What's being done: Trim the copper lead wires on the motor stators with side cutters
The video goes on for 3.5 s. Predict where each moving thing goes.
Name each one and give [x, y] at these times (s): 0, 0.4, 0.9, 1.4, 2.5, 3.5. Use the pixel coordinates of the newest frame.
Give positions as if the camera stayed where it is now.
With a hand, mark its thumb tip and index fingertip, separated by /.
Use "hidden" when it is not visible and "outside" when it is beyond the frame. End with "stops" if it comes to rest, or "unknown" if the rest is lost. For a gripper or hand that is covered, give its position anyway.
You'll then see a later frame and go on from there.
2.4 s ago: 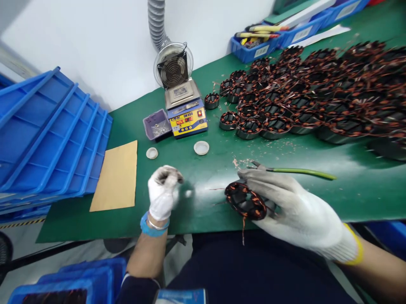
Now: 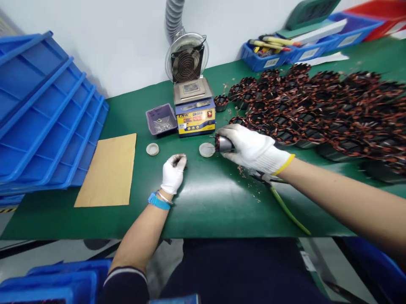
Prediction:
copper-wound motor stator: [224, 143] [224, 141] [224, 140] hidden [193, 58] [190, 59]
left hand: [187, 155]/[184, 157] [189, 158]/[189, 158] [191, 160]/[190, 159] [191, 160]/[190, 160] [194, 164]/[196, 161] [193, 163]/[195, 160]

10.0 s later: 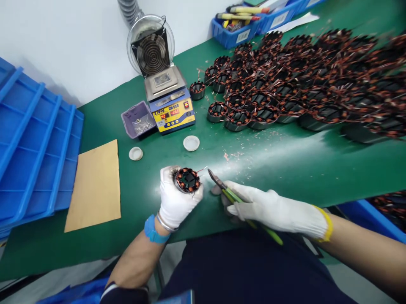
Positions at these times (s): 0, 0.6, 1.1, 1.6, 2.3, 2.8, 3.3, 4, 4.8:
copper-wound motor stator: [187, 180] [191, 183] [194, 185] [209, 183] outside outside hidden hidden hidden
green-handled side cutters: [233, 198] [230, 193] [235, 193] [278, 172] [306, 178] stops
copper-wound motor stator: hidden hidden hidden hidden hidden hidden hidden [254, 192] [196, 196]
left hand: [197, 184]/[179, 170] [198, 185]/[185, 172] [200, 187]/[189, 174] [229, 194]/[207, 172] [271, 204]/[254, 168] [258, 190]/[244, 169] [271, 201]/[241, 180] [234, 172]/[242, 174] [187, 176]/[196, 185]
right hand: [223, 209]/[212, 195] [220, 203]/[212, 193] [228, 202]/[219, 194] [250, 185]/[252, 157] outside outside [366, 170]/[374, 128] [268, 203]/[268, 170] [332, 211]/[249, 171]

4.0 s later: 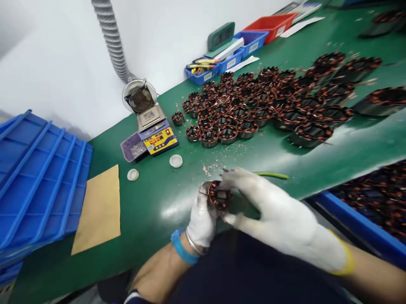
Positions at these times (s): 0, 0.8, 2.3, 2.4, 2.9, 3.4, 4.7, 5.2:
copper-wound motor stator: [219, 195] [183, 206] [184, 198] [176, 200] [181, 203] [170, 196] [167, 194] [174, 199]
left hand: [201, 180]/[215, 182] [174, 189]/[183, 196] [155, 187]/[171, 191] [152, 190]/[163, 197] [169, 195]/[180, 188] [175, 187]/[171, 187] [166, 185]/[161, 186] [146, 188]/[159, 199]
right hand: [230, 202]/[221, 175] [252, 199]/[213, 178] [176, 192]/[184, 199] [173, 195]/[179, 200] [177, 192]/[182, 198] [183, 206]/[175, 201] [194, 202]/[189, 200] [179, 192]/[174, 200]

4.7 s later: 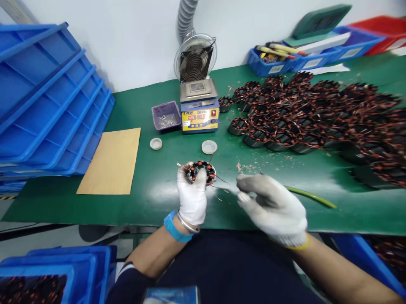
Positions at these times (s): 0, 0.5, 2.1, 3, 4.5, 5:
copper-wound motor stator: [200, 174] [216, 183] [234, 200] [221, 197] [236, 199] [235, 200]
left hand: [207, 165]/[193, 165] [177, 160]/[187, 177] [206, 166]/[224, 181] [213, 175]/[216, 180] [210, 175]/[222, 180] [220, 182]/[233, 182]
right hand: [234, 193]/[232, 189] [234, 177]/[229, 184] [266, 186]/[268, 189] [220, 177]/[222, 183] [258, 184]/[250, 196] [258, 186]/[256, 199]

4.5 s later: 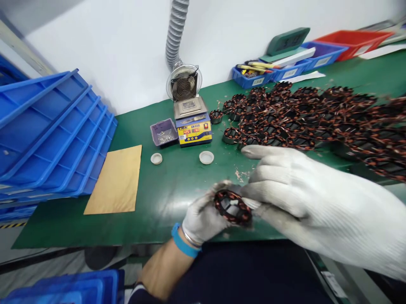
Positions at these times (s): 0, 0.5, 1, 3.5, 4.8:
copper-wound motor stator: [232, 207] [231, 209] [210, 209] [219, 201] [220, 222]
left hand: [208, 185]/[220, 190] [216, 192]/[230, 191] [197, 194]/[212, 173] unknown
right hand: [244, 191]/[240, 202] [246, 193]/[245, 206] [226, 200]/[222, 194] [232, 197]/[230, 203] [234, 190]/[224, 179]

